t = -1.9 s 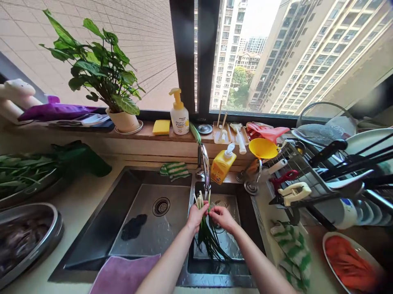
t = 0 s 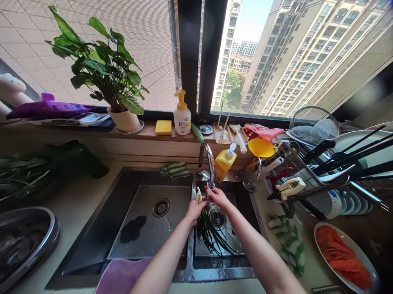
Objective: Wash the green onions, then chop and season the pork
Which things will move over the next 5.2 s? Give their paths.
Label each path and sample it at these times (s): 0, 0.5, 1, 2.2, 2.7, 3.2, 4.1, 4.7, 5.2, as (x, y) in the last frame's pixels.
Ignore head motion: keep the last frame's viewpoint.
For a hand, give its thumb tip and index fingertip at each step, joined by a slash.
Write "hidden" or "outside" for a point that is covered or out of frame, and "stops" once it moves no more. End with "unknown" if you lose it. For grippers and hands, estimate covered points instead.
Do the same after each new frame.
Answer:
bunch of green onions: (205, 221) (205, 218) (205, 216) (204, 214) (197, 230) (207, 222) (207, 229) (208, 227) (207, 218)
left hand: (211, 200)/(208, 200) (211, 197)/(207, 194) (211, 200)/(208, 195) (199, 194)/(202, 199) (197, 213)/(199, 214) (210, 204)/(207, 203) (212, 211)/(211, 212) (211, 208)/(210, 207) (207, 197)/(206, 196)
right hand: (208, 190)/(206, 192) (207, 200)/(209, 202) (210, 201)/(209, 199) (206, 198)/(207, 202) (203, 207)/(203, 207) unknown

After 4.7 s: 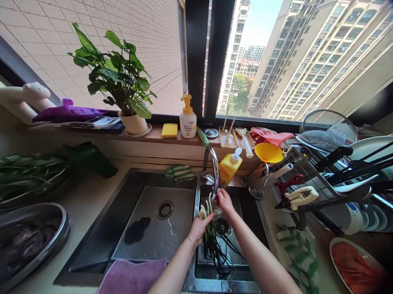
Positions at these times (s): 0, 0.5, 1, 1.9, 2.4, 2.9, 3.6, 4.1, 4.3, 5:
bunch of green onions: (211, 234) (210, 224) (213, 222) (207, 223) (201, 238) (209, 229) (208, 227) (209, 227) (207, 228) (209, 231)
left hand: (215, 214)/(214, 213) (211, 202)/(210, 201) (214, 201)/(213, 202) (206, 202)/(206, 202) (202, 219)/(204, 220) (212, 205)/(209, 204) (212, 201)/(210, 202) (213, 205)/(213, 204) (211, 207)/(210, 205) (212, 210)/(212, 207)
right hand: (215, 191)/(215, 196) (209, 205)/(211, 202) (216, 204)/(215, 203) (211, 209)/(213, 210) (207, 213)/(208, 212) (214, 214)/(216, 215) (212, 207)/(211, 205) (213, 205)/(214, 208) (212, 203)/(213, 209) (208, 198)/(208, 199)

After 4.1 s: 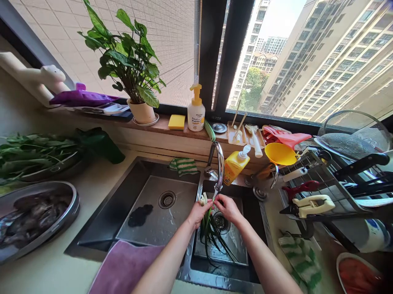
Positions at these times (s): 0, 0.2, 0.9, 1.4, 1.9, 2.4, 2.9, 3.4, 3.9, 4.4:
right hand: (215, 202)/(215, 204) (214, 200)/(214, 205) (210, 194)/(210, 195) (215, 192)/(215, 195) (218, 192)/(216, 195) (224, 188)/(220, 192) (217, 200)/(218, 203) (214, 193)/(213, 198) (213, 198)/(212, 202) (218, 197)/(219, 202)

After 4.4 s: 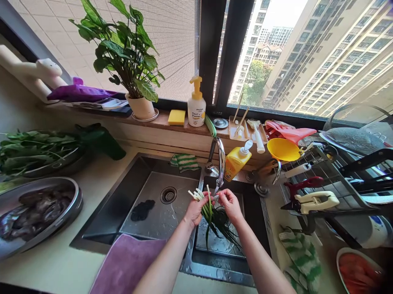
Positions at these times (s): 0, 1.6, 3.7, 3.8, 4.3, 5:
bunch of green onions: (211, 216) hidden (201, 224) (203, 221) (208, 225) (205, 212)
right hand: (219, 193)/(220, 197) (233, 191)/(230, 190) (209, 200)/(210, 201) (209, 202)/(211, 203) (212, 192)/(215, 198) (214, 194)/(214, 200)

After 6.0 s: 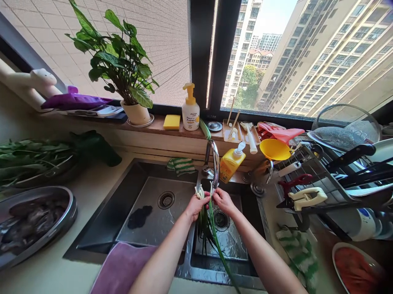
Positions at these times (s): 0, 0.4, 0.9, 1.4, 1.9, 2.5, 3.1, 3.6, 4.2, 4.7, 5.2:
bunch of green onions: (206, 219) (205, 215) (212, 196) (207, 196) (203, 200) (219, 206) (179, 203) (181, 213) (182, 225) (188, 216) (201, 223)
left hand: (213, 197)/(210, 195) (209, 189)/(208, 189) (211, 179)/(212, 182) (210, 183)/(211, 183) (187, 183)/(190, 182) (219, 194)/(217, 194) (161, 195)/(166, 194) (156, 203)/(159, 198) (157, 209)/(159, 203) (175, 202)/(177, 201) (190, 206)/(192, 206)
right hand: (212, 193)/(212, 198) (210, 193)/(208, 194) (208, 202)/(210, 189) (208, 216)/(209, 209) (230, 211)/(224, 214) (239, 201)/(235, 194) (223, 193)/(214, 180) (240, 245)/(236, 239) (239, 242)/(235, 233) (237, 247)/(236, 243) unknown

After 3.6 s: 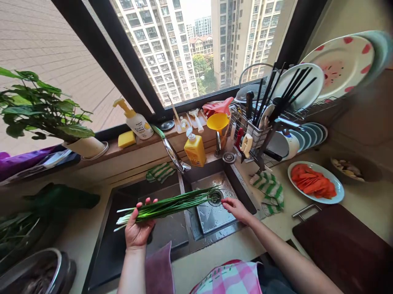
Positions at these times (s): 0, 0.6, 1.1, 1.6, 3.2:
bunch of green onions: (166, 207) (168, 214) (172, 206) (181, 204) (177, 186)
left hand: (140, 211)/(138, 205) (143, 215)/(141, 208) (157, 202)/(157, 199) (167, 196)/(170, 196) (195, 184)/(191, 183)
right hand: (222, 203)/(220, 202) (214, 201)/(212, 197) (220, 206)/(221, 205) unknown

